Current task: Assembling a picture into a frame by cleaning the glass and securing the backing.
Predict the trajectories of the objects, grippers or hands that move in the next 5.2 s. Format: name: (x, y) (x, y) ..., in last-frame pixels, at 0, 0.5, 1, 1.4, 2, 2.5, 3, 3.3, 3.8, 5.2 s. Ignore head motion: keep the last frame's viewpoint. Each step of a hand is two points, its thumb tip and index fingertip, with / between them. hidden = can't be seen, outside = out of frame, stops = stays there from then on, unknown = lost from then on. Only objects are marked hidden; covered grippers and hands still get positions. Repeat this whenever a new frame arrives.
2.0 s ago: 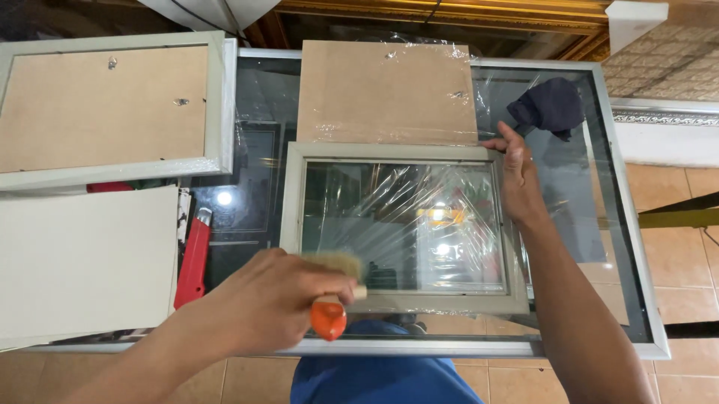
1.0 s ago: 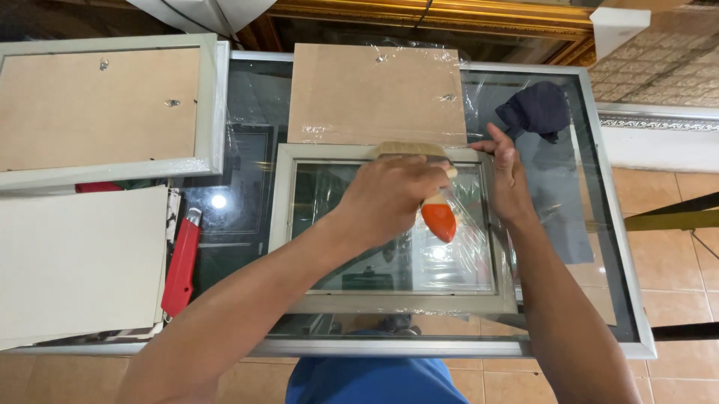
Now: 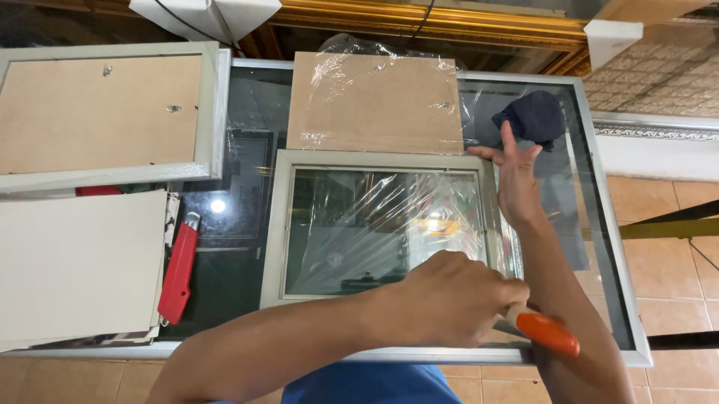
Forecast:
wide paintbrush with orange-tipped handle: (506, 313) (309, 259) (437, 181) (294, 176) (434, 194) (247, 193) (317, 241) (236, 266) (299, 158) (474, 121)
left hand: (486, 304)/(505, 302) (320, 263)/(321, 243) (457, 183)/(454, 163) (306, 182)/(301, 164) (456, 198)/(449, 182) (269, 194)/(259, 173) (333, 251)/(333, 229) (251, 277)/(267, 256) (323, 176)/(330, 152) (478, 140)/(477, 132)
right hand: (545, 147)/(506, 121) (516, 148)/(494, 123) (546, 145)/(502, 120) (529, 145)/(500, 121) (539, 147)/(504, 122) (529, 146)/(498, 123) (529, 145)/(499, 123) (526, 151)/(500, 129) stops

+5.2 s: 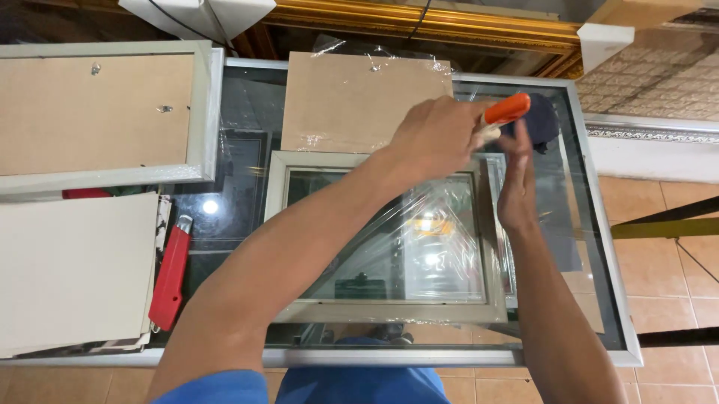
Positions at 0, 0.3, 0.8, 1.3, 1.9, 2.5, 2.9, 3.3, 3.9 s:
wide paintbrush with orange-tipped handle: (481, 126) (541, 131) (555, 201) stops
dark navy cloth: (537, 120) (537, 120) (534, 119) (378, 177) (368, 229) (381, 242) (370, 223) (435, 188) (282, 176)
left hand: (481, 143)/(479, 135) (523, 165)/(485, 94) (284, 153)/(274, 146) (357, 226)/(357, 175) (339, 208)/(355, 226) (408, 299)/(386, 208) (392, 268)/(362, 185) (274, 147)/(283, 136) (285, 161)/(288, 147)
right hand: (526, 155)/(520, 122) (487, 171)/(557, 120) (543, 121)/(598, 110) (386, 202)/(408, 174) (379, 245)/(386, 218) (411, 230)/(406, 202) (394, 241)/(380, 193) (439, 180)/(434, 163) (286, 190)/(301, 178)

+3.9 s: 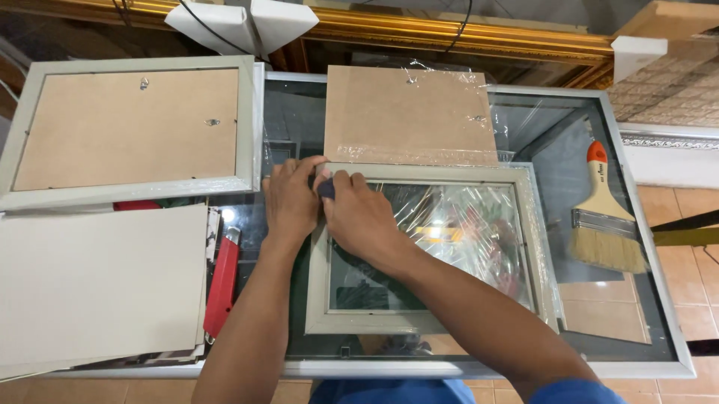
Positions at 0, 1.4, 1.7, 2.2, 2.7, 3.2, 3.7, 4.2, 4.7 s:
dark navy cloth: (329, 191) (345, 238) (487, 245) (346, 251) (380, 261) (512, 258) (417, 231) (321, 212) (467, 196)
right hand: (328, 203)/(340, 191) (348, 238)/(363, 226) (486, 244)/(501, 243) (347, 265)/(362, 250) (383, 279)/(398, 261) (516, 258)/(538, 259) (417, 241)/(436, 232) (326, 226)/(341, 217) (465, 204)/(485, 203)

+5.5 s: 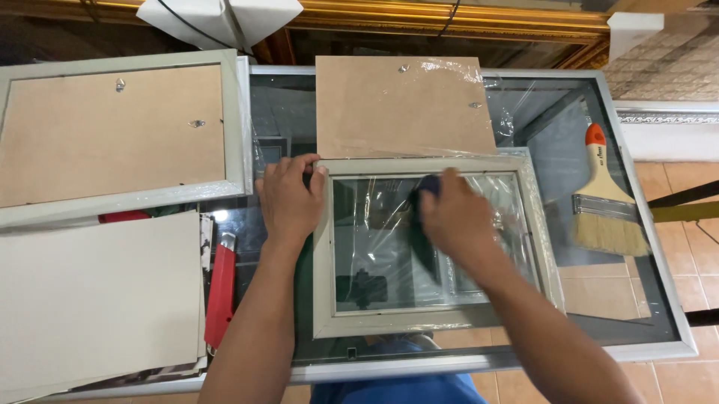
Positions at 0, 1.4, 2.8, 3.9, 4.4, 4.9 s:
dark navy cloth: (428, 191) (472, 205) (483, 240) (409, 225) (334, 211) (467, 192)
right hand: (426, 195)/(442, 191) (468, 210)/(486, 209) (476, 249)/(499, 240) (406, 237)/(425, 226) (335, 223)/(351, 209) (464, 199)/(484, 193)

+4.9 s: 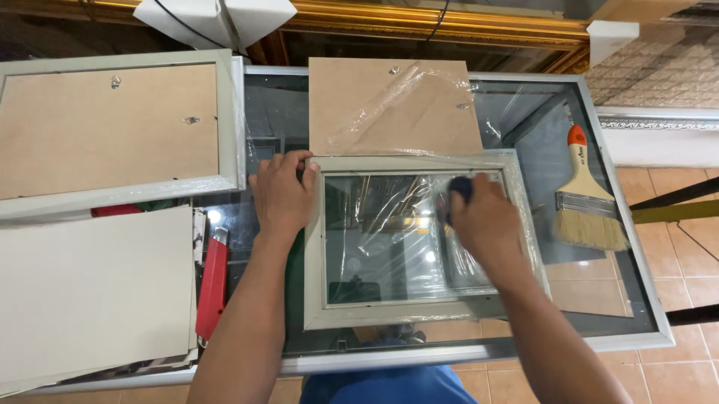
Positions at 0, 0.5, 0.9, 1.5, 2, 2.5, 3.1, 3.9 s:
dark navy cloth: (460, 190) (470, 189) (332, 180) (415, 188) (497, 207) (381, 201) (323, 216) (366, 226)
right hand: (456, 196)/(476, 191) (464, 192)/(481, 190) (331, 190)/(346, 177) (413, 192)/(429, 188) (497, 208)/(517, 208) (379, 212)/(396, 203) (323, 229)/(340, 216) (363, 238)/(378, 223)

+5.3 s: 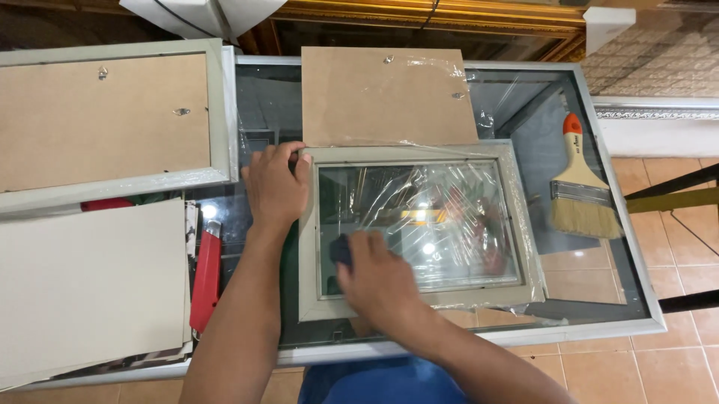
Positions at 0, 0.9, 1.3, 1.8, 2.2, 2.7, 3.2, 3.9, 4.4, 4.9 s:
dark navy cloth: (342, 251) (494, 213) (313, 202) (425, 182) (443, 179) (315, 166) (434, 168) (456, 180) (477, 207) (330, 207)
right hand: (343, 263)/(357, 240) (493, 215)/(512, 214) (316, 215)/(332, 199) (421, 191)/(440, 185) (442, 186)/(459, 180) (316, 179)/(333, 163) (430, 178)/(449, 173) (453, 189)/(473, 186) (474, 211)/(493, 209) (330, 219)/(350, 206)

